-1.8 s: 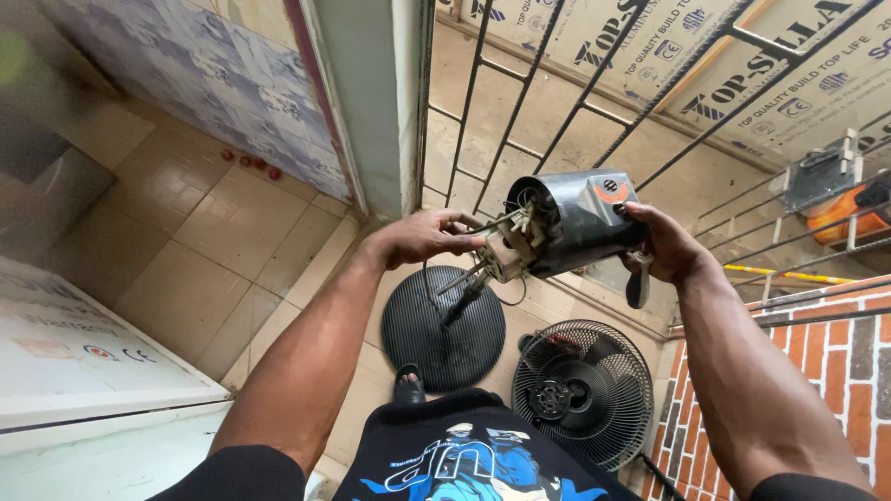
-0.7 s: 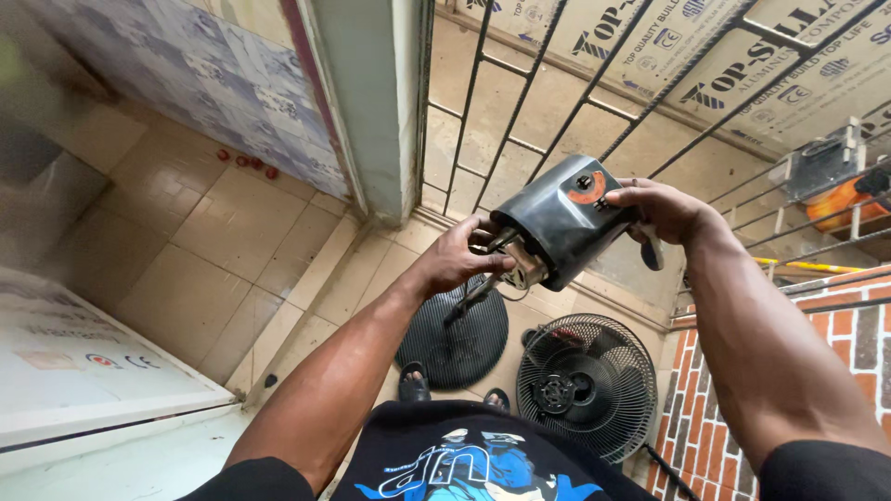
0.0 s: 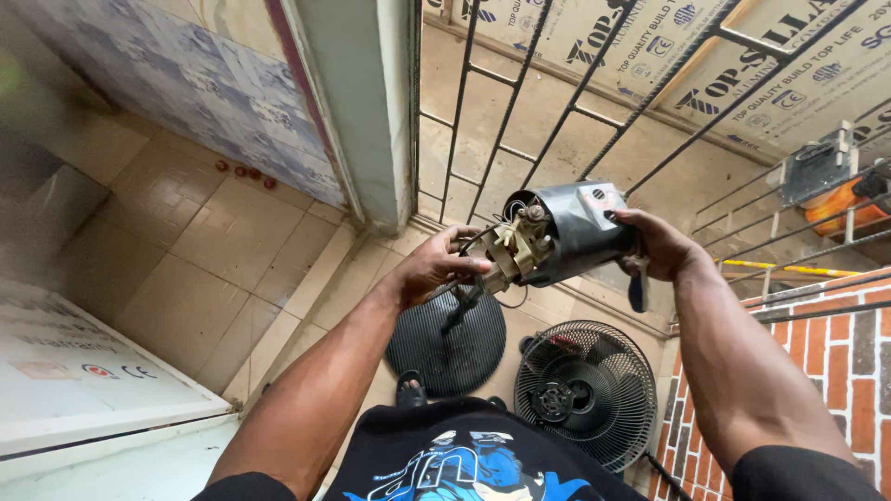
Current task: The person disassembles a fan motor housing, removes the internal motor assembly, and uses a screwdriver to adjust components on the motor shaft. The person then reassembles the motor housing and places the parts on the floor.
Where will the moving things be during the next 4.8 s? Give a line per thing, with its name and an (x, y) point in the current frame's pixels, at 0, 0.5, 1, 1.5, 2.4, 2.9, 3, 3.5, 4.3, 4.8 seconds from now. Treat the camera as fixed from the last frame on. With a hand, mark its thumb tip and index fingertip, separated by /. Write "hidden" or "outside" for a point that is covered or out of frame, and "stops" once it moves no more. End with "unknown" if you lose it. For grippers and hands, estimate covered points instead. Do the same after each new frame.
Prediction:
black plastic motor housing: (578, 231) (569, 239) (559, 262) (545, 270) (526, 231) (492, 199) (490, 187) (541, 237) (589, 247) (589, 247)
standing fan with exposed motor: (512, 249) (506, 251) (498, 256) (499, 252) (468, 246) (475, 249) (483, 249) (498, 263) (372, 283) hidden
screwdriver with gray and blue handle: (638, 285) (618, 291) (596, 326) (562, 337) (540, 300) (539, 257) (541, 268) (554, 323) (572, 383) (605, 334)
left hand: (485, 267)/(485, 234) (472, 263)/(480, 238) (465, 260)/(476, 243) (463, 257)/(475, 242) (443, 188)/(442, 230) (440, 186)/(473, 216) (444, 182)/(473, 201) (484, 213)/(494, 212) (460, 313)/(456, 307) (599, 280)/(571, 254)
right hand: (620, 213)/(616, 234) (613, 225)/(603, 235) (601, 256)/(587, 271) (574, 257)/(555, 268) (547, 248)/(557, 231) (526, 204)/(541, 184) (528, 218)/(550, 203) (557, 281)/(556, 273) (573, 343)/(574, 345) (603, 296)/(605, 298)

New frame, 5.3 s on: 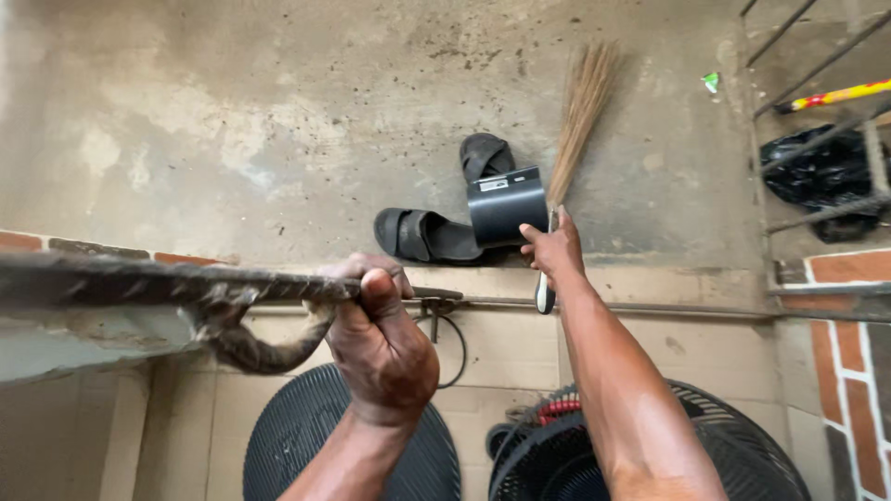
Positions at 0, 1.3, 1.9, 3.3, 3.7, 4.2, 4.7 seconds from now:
black plastic motor housing: (507, 207) hidden outside outside outside outside (287, 88)

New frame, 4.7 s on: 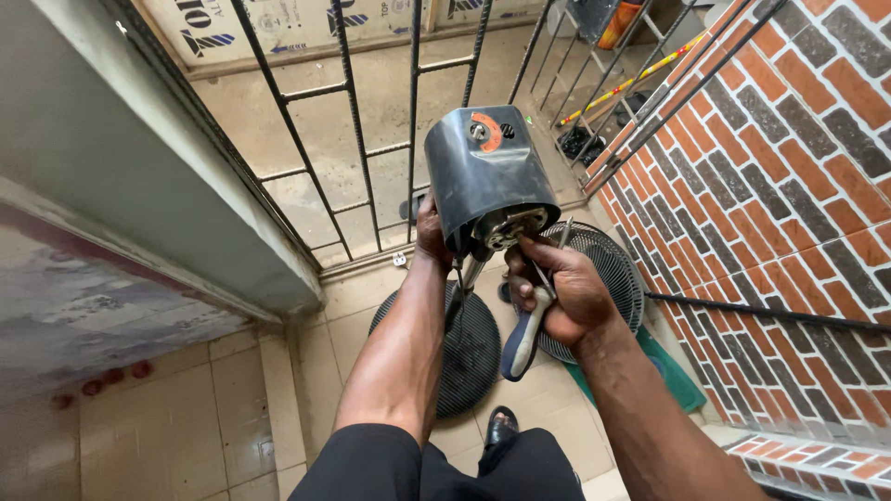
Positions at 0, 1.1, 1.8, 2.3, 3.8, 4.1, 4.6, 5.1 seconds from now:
black plastic motor housing: (487, 174) (466, 189) (474, 242) (449, 225) (469, 226) (468, 226) (485, 240) (491, 228)
standing fan with exposed motor: (512, 228) (517, 237) (543, 273) (542, 258) (536, 262) (601, 265) (610, 287) (619, 244)
screwdriver with gray and blue handle: (529, 327) (507, 307) (519, 324) hidden (559, 308) (559, 317) (559, 333) (560, 312)
left hand: (454, 191)/(459, 171) (422, 200)/(439, 182) (467, 206)/(442, 212) (439, 181)/(424, 208) (449, 184)/(440, 203) (445, 184)/(439, 208) (464, 183)/(459, 212) (462, 181)/(454, 208)
right hand: (531, 237)/(519, 253) (481, 262)/(483, 249) (484, 268)/(476, 248) (481, 280)/(478, 272) (540, 265)/(536, 226) (517, 274)/(524, 248) (518, 276)/(507, 269) (531, 250)/(522, 249)

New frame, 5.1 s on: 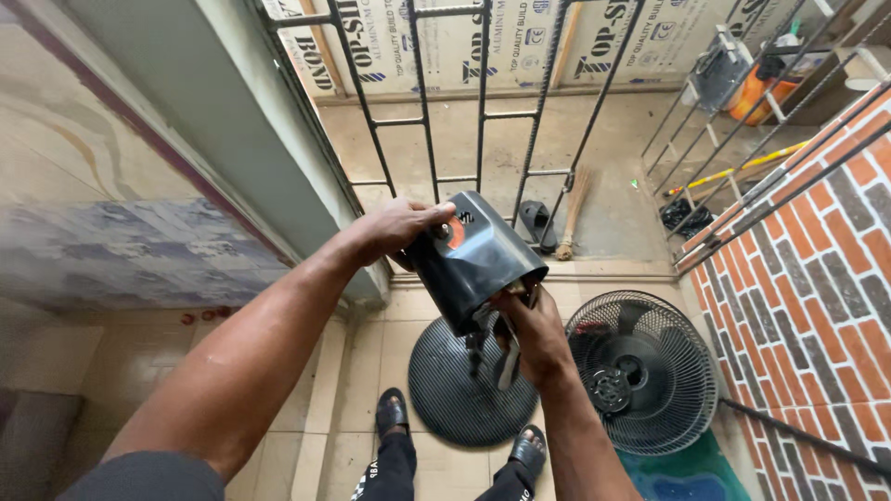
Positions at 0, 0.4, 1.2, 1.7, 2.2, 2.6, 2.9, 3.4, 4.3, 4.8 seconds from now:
black plastic motor housing: (473, 259) (475, 259) (474, 259) (477, 249) (480, 236) (492, 236) (488, 242) (487, 246) (515, 269) (534, 285)
standing fan with exposed motor: (510, 294) (498, 304) (506, 303) (501, 297) (501, 287) (501, 289) (501, 293) (508, 298) (545, 325) (616, 360)
screwdriver with gray and blue handle: (510, 362) (505, 359) (509, 367) (521, 358) (519, 351) (514, 351) (510, 353) (512, 362) (538, 367) (605, 380)
left hand: (451, 206)/(449, 231) (452, 197)/(451, 233) (441, 234)/(444, 212) (423, 242)/(433, 232) (482, 237)/(418, 232) (478, 263)/(434, 197) (469, 302)/(427, 243) (465, 323)/(423, 257) (463, 297)/(458, 246) (480, 328)/(490, 260)
right hand: (496, 290)/(498, 289) (498, 287)/(492, 287) (507, 290)/(499, 287) (511, 278)/(502, 279) (508, 268)/(502, 275) (522, 269)/(507, 276) (517, 272)/(504, 277) (529, 279)/(509, 285) (568, 288)/(539, 298) (648, 314)/(616, 310)

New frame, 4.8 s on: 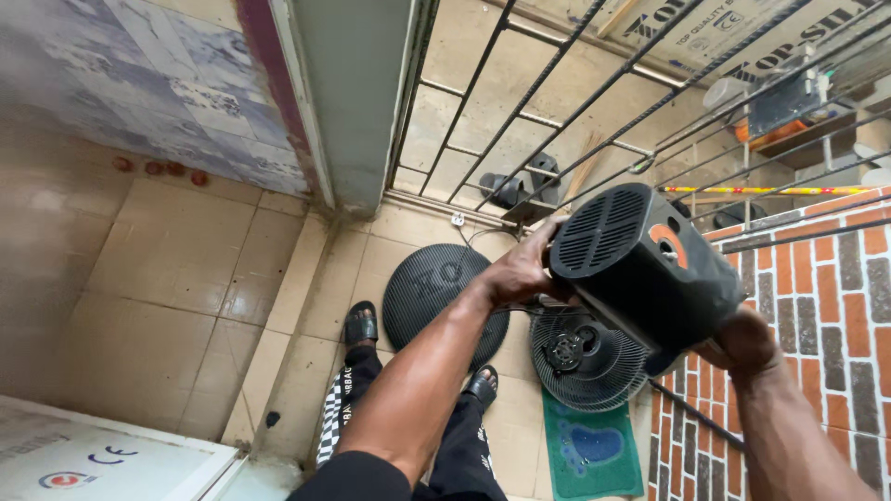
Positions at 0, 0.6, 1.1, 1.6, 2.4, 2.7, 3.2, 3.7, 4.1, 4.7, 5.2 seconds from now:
black plastic motor housing: (645, 269) (619, 196) (545, 235) (564, 238) (583, 210) (599, 213) (612, 222) (601, 240) (583, 207) (519, 209) (504, 216)
standing fan with exposed motor: (682, 341) (679, 286) (660, 274) (651, 278) (641, 278) (629, 284) (625, 286) (604, 312) (568, 265) (474, 269) (462, 279)
screwdriver with gray and blue handle: (665, 358) (684, 349) (684, 348) (687, 353) (679, 360) (665, 367) (688, 379) (647, 384) (631, 374) hidden hidden
left hand: (570, 304)/(587, 224) (543, 225)/(554, 159) (524, 280)/(544, 256) (542, 268)/(565, 247) (543, 257)/(572, 244) (545, 252)/(577, 232) (548, 249)/(580, 248) (536, 256)/(572, 243) (529, 236)/(551, 237) (453, 228)/(481, 217) (450, 244)/(463, 234)
right hand: (734, 304)/(695, 291) (736, 299)/(682, 271) (737, 300)/(683, 259) (728, 302)/(678, 280) (708, 294)/(660, 273) (691, 280)/(672, 286) (702, 288)/(665, 293) (686, 311)/(659, 307) (648, 308)/(636, 282) (576, 312)/(603, 210) (550, 264)/(573, 229)

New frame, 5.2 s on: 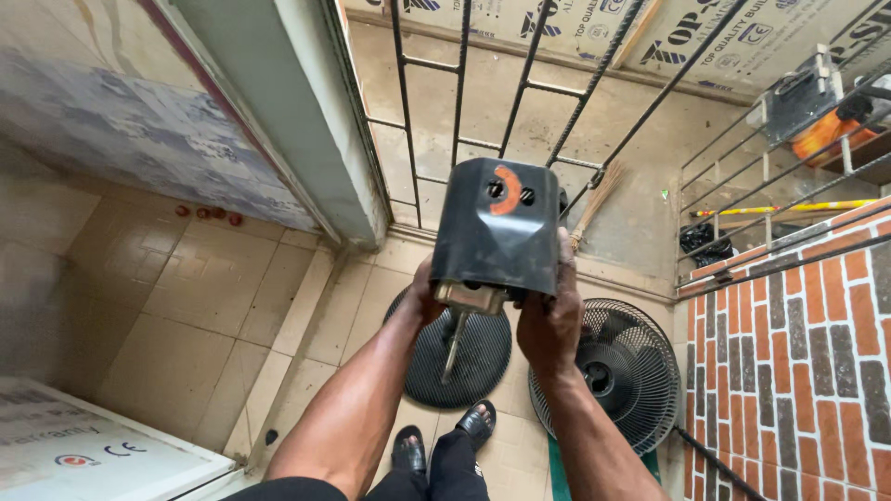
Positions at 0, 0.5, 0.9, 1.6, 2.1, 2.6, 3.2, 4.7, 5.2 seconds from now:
black plastic motor housing: (498, 230) (514, 205) (543, 182) (626, 315) (617, 337) (616, 347) (599, 385) (596, 383) (597, 391)
standing fan with exposed motor: (471, 295) (509, 283) (499, 246) (469, 236) (466, 234) (441, 240) (404, 222) (448, 240) (467, 258)
screwdriver with gray and blue handle: hidden hidden (542, 291) (605, 408) (616, 436) (616, 454) (599, 490) (593, 478) (595, 484)
left hand: (451, 257)/(465, 249) (480, 244)/(490, 248) (444, 222)/(473, 231) (494, 289)/(446, 230) (502, 287)/(460, 234) (437, 355)/(428, 335) (453, 275)/(444, 264) (472, 309)/(448, 271) (473, 329)/(491, 335)
right hand: (533, 274)/(560, 242) (553, 263)/(582, 212) (555, 227)/(568, 188) (633, 352)/(645, 336) (634, 374)/(641, 354) (632, 388)/(637, 374) (614, 430)/(617, 418) (609, 422)/(609, 411) (610, 428)/(613, 423)

